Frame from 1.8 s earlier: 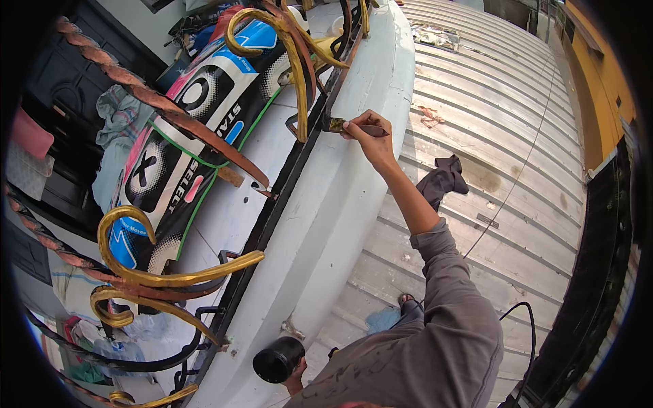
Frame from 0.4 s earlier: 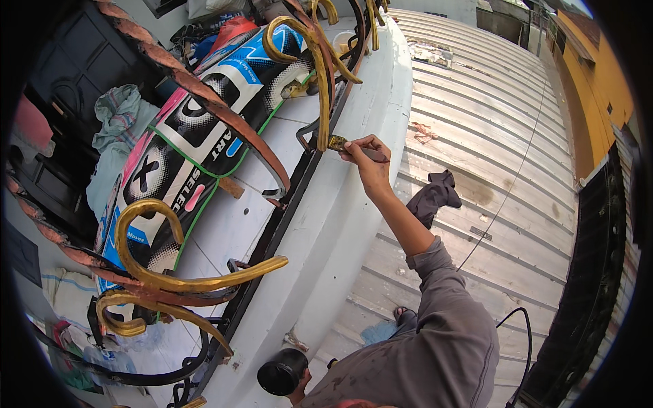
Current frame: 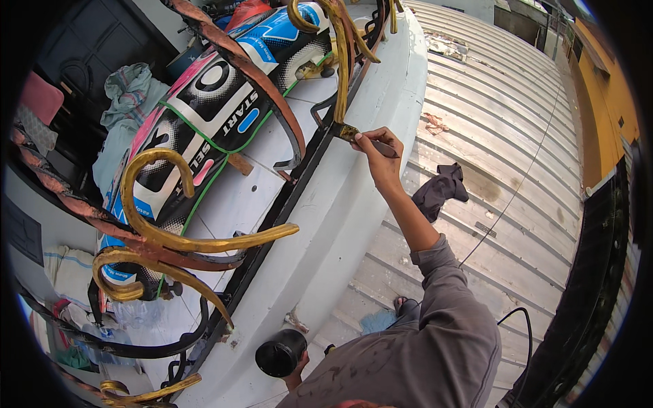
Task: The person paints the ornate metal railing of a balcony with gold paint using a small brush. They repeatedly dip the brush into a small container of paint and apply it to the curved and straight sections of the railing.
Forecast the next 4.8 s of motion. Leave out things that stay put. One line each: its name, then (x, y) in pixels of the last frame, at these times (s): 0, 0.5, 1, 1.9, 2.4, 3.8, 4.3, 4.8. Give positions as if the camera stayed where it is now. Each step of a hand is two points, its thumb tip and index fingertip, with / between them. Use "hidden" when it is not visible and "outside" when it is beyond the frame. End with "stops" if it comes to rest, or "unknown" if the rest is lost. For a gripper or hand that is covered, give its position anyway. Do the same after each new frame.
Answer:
paintbrush with brown handle: (360, 139) (320, 236) (285, 295) (266, 332) (282, 314) (238, 351) (239, 344) (244, 327)
small container of black paint: (281, 353) (282, 345) (286, 341) (273, 376) (273, 373) (277, 370) (276, 369) (271, 363)
left hand: (307, 352)/(285, 347) (308, 347)/(270, 341) (311, 347)/(257, 341) (293, 377)/(261, 373) (295, 377)/(259, 372) (293, 376)/(257, 369) stops
right hand: (360, 136)/(362, 140) (313, 234)/(322, 237) (283, 292)/(290, 292) (265, 333)/(277, 333) (282, 316)/(292, 317) (254, 356)/(240, 359) (252, 349)/(240, 352) (260, 330)/(256, 338)

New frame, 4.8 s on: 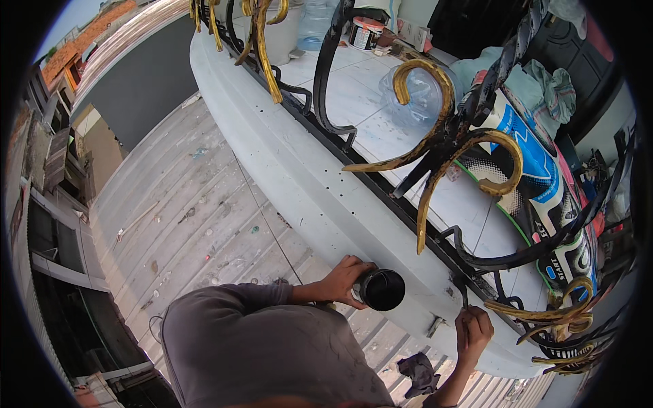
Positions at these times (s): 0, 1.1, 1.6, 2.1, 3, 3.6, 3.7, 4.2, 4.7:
paintbrush with brown handle: (465, 303) (472, 331) (490, 338) (505, 348) (470, 335) (461, 352) (460, 357) (453, 373) (457, 344)
small container of black paint: (380, 289) (350, 268) (341, 253) (335, 245) (342, 258) (377, 286) (384, 300) (399, 310) (402, 310)
left hand: (364, 306)/(373, 266) (346, 290)/(348, 251) (336, 274)/(347, 245) (333, 270)/(337, 233) (340, 281)/(347, 251) (373, 305)/(382, 269) (378, 318)/(389, 283) (384, 332)/(401, 305) (390, 329)/(406, 295)
right hand: (458, 315)/(459, 318) (472, 322)/(474, 328) (492, 337)/(489, 341) (501, 343)/(501, 347) (473, 335)/(475, 341) (465, 355)/(461, 360) (464, 363)/(460, 367) (463, 377)/(455, 377) (450, 342)/(458, 343)

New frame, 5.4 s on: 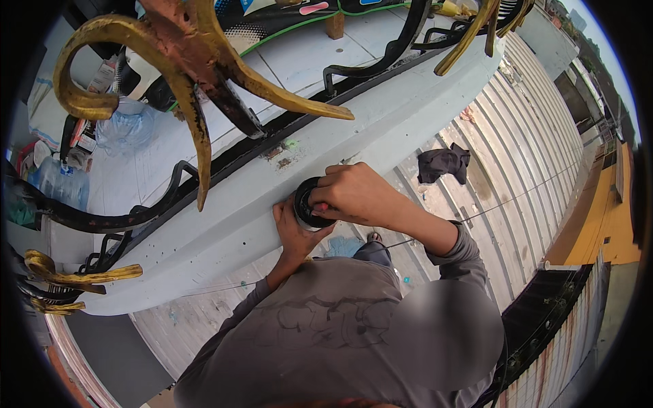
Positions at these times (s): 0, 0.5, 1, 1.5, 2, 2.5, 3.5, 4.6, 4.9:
paintbrush with brown handle: (320, 207) (301, 206) (330, 216) (359, 208) (366, 203) (368, 197) (370, 205) (367, 175) (365, 173)
small container of black paint: (311, 204) (300, 206) (302, 200) (306, 200) (312, 202) (316, 199) (318, 200) (330, 191) (330, 190)
left hand: (335, 223)/(301, 195) (327, 222)/(292, 196) (330, 225)/(293, 193) (329, 223)/(291, 192) (332, 223)/(302, 195) (334, 219)/(303, 193) (335, 220)/(303, 192) (341, 216)/(307, 185) (341, 213)/(308, 183)
right hand: (316, 214)/(323, 203) (309, 208)/(319, 198) (325, 225)/(327, 217) (353, 218)/(354, 207) (362, 208)/(366, 200) (370, 201)/(376, 196) (365, 210)/(372, 204) (380, 182)/(382, 177) (381, 179)/(382, 176)

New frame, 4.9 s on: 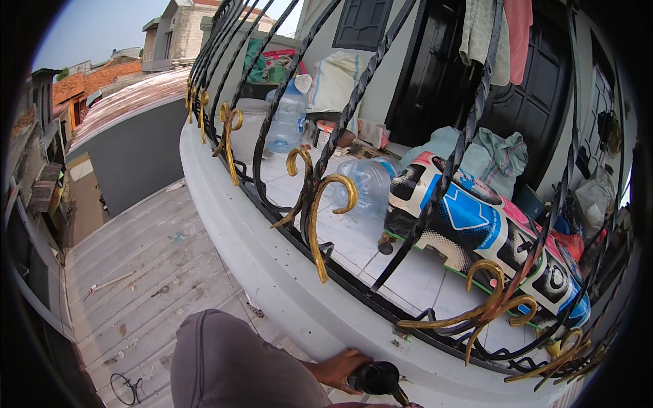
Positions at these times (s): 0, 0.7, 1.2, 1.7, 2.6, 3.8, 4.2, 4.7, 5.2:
paintbrush with brown handle: (399, 394) (405, 395) (411, 386) (397, 366) (382, 356) (373, 353) (380, 362) (365, 390) (366, 407)
small container of black paint: (374, 377) (376, 377) (377, 369) (356, 352) (351, 346) (342, 341) (347, 349) (340, 357) (349, 374)
left hand: (359, 393)/(372, 360) (361, 393)/(374, 360) (361, 386)/(376, 353) (339, 368)/(350, 334) (334, 363)/(345, 327) (329, 362)/(337, 326) (332, 368)/(341, 332) (327, 379)/(340, 352) (334, 389)/(355, 362)
right hand: (400, 405)/(402, 406) (400, 405)/(403, 405) (415, 399)/(409, 401) (402, 374)/(398, 378) (391, 363)/(391, 369) (381, 365)/(386, 366) (377, 369)/(382, 371) (363, 388)/(369, 393) (361, 403)/outside

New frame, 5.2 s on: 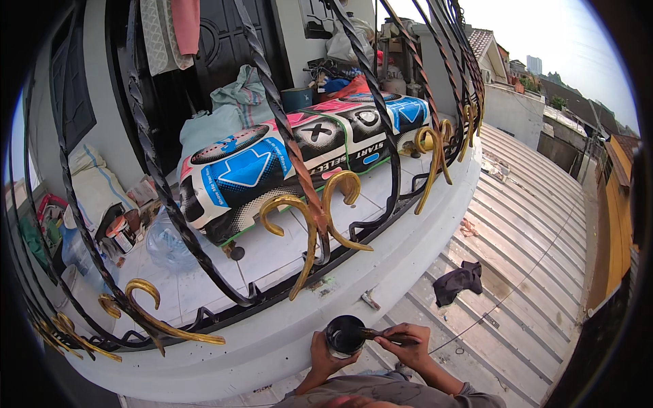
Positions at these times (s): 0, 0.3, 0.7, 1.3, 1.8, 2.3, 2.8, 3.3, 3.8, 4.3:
paintbrush with brown handle: (383, 336) (387, 337) (388, 333) (453, 257) outside outside outside outside outside (432, 1)
small container of black paint: (345, 337) (342, 336) (343, 333) (346, 324) (336, 326) (339, 331) (338, 334) (336, 335) (334, 333) (330, 338)
left hand: (358, 353)/(334, 329) (358, 352)/(337, 327) (358, 350)/(338, 323) (363, 341)/(341, 321) (360, 338)/(334, 321) (356, 336)/(326, 323) (355, 341)/(324, 325) (352, 339)/(324, 327) (339, 335)/(323, 327) (304, 341)/(320, 326)
right hand: (377, 339)/(385, 334) (377, 340)/(387, 336) (380, 334)/(388, 330) (461, 253)/(462, 254) outside outside outside outside outside outside

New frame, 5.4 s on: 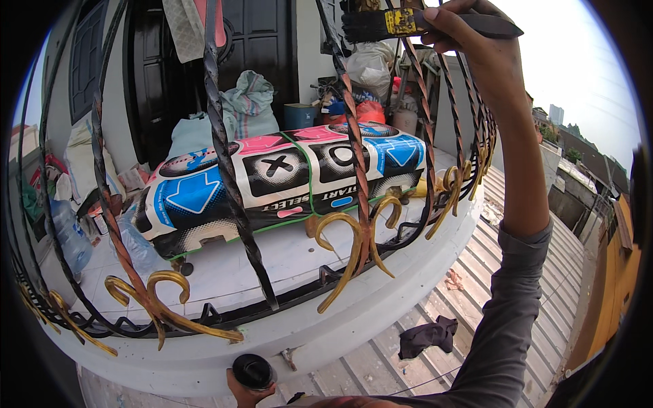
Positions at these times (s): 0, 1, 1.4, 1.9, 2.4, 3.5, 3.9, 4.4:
paintbrush with brown handle: (426, 22) (423, 115) (364, 19) (403, 100) (413, 153) (453, 133) (433, 175) (440, 204)
small container of black paint: (253, 372) (257, 374) (262, 374) (271, 374) (267, 373) (254, 374) stops
left hand: (228, 370)/(239, 361) (276, 387)/(243, 370) (279, 388)/(249, 367) (282, 393)/(256, 364) (279, 390)/(254, 364) (273, 390)/(242, 366) stops
right hand: (435, 12)/(447, 21) (407, 95)/(428, 86) (364, 25)/(381, 23) (380, 76)/(388, 71) (408, 131)/(424, 128) (444, 137)/(448, 137) (421, 183)/(434, 180) (422, 212)/(439, 212)

